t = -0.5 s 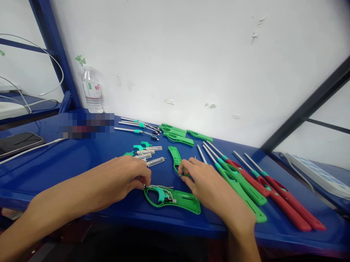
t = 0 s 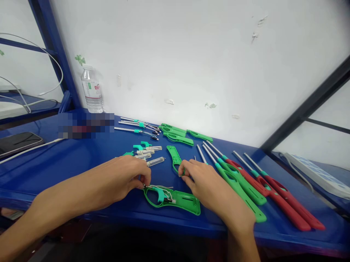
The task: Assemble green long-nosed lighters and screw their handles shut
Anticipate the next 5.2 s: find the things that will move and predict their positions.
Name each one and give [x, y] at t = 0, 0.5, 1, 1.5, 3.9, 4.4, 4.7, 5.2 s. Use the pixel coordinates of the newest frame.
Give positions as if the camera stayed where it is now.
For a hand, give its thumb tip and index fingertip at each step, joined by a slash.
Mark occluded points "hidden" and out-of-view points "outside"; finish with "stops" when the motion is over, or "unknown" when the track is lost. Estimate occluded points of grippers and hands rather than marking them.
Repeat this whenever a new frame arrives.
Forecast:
clear lighter fuel tank: [155, 162] [155, 162] [155, 162] [157, 163] [176, 166] stops
left hand: [136, 180]/[143, 189] [138, 180]/[144, 189] [140, 160]/[142, 165] [149, 164]/[150, 166] [129, 157]/[128, 164] [134, 155]/[128, 162] [140, 155]/[134, 161] [147, 171]/[147, 176]
right hand: [184, 175]/[180, 178] [185, 175]/[180, 178] [181, 172]/[180, 174] [180, 170]/[178, 172] [178, 171]/[174, 167] stops

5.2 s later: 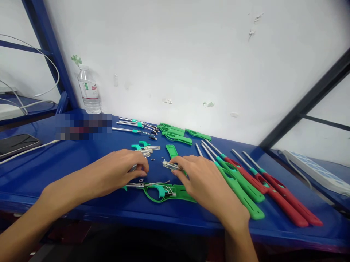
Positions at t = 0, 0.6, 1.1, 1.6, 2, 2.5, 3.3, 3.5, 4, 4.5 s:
clear lighter fuel tank: [172, 166] [172, 167] [172, 167] [170, 167] [160, 163] [160, 164] [176, 174] [174, 177] [173, 179] [174, 180]
left hand: [144, 171]/[144, 176] [151, 168]/[148, 175] [160, 161]/[162, 164] [162, 163]/[155, 165] [158, 159]/[136, 161] [162, 162]/[145, 163] [158, 179]/[163, 185] [157, 180]/[161, 184] [158, 180]/[162, 185] [151, 183]/[153, 186]
right hand: [174, 170]/[170, 166] [174, 171]/[171, 167] [174, 169]/[172, 169] [172, 169]/[169, 170] [175, 168]/[161, 164] [177, 169]/[162, 166] [175, 177]/[177, 184] [174, 180]/[173, 184] [173, 181]/[174, 189] [173, 182]/[174, 191]

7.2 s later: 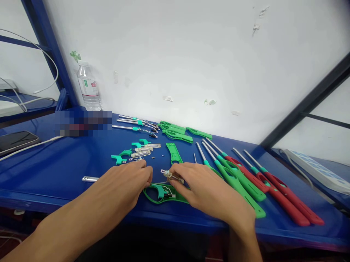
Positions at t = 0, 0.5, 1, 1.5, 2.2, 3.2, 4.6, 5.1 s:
clear lighter fuel tank: [173, 176] [173, 177] [174, 174] [174, 173] [175, 170] [181, 168] hidden [181, 175]
right hand: [171, 180]/[174, 188] [170, 180]/[174, 189] [170, 178]/[177, 187] [169, 176]/[177, 186] [171, 174]/[176, 182] [180, 170]/[177, 169] unknown

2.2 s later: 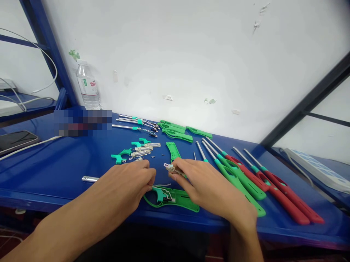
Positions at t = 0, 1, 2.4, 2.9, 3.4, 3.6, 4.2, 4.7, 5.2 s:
clear lighter fuel tank: [174, 170] [181, 167] hidden [180, 174] [180, 175] [180, 176] [180, 177] [180, 178] [180, 180]
left hand: [137, 183]/[142, 191] [157, 177]/[166, 184] [163, 176]/[167, 184] [162, 177]/[167, 184] [163, 174]/[167, 183] [163, 175]/[167, 184] [160, 176]/[166, 183] [161, 177]/[162, 184] [163, 179]/[163, 187]
right hand: [171, 174]/[175, 181] [179, 170]/[177, 168] unknown

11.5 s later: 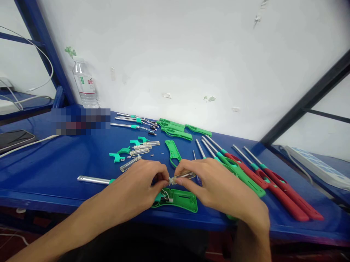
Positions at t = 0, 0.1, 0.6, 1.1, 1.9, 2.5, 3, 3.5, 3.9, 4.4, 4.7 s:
open green lighter body with metal nozzle: [164, 197] [164, 197] [164, 198] [164, 197] [165, 197] [166, 199] [165, 190] stops
left hand: [166, 180]/[166, 189] [166, 179]/[166, 188] [167, 179]/[167, 188] [166, 180]/[166, 188] [166, 181]/[168, 189] [166, 216]/[173, 188] [166, 199]/[169, 192] [166, 198]/[172, 185] [147, 179]/[159, 179] [147, 176]/[154, 185] [151, 175]/[155, 188]

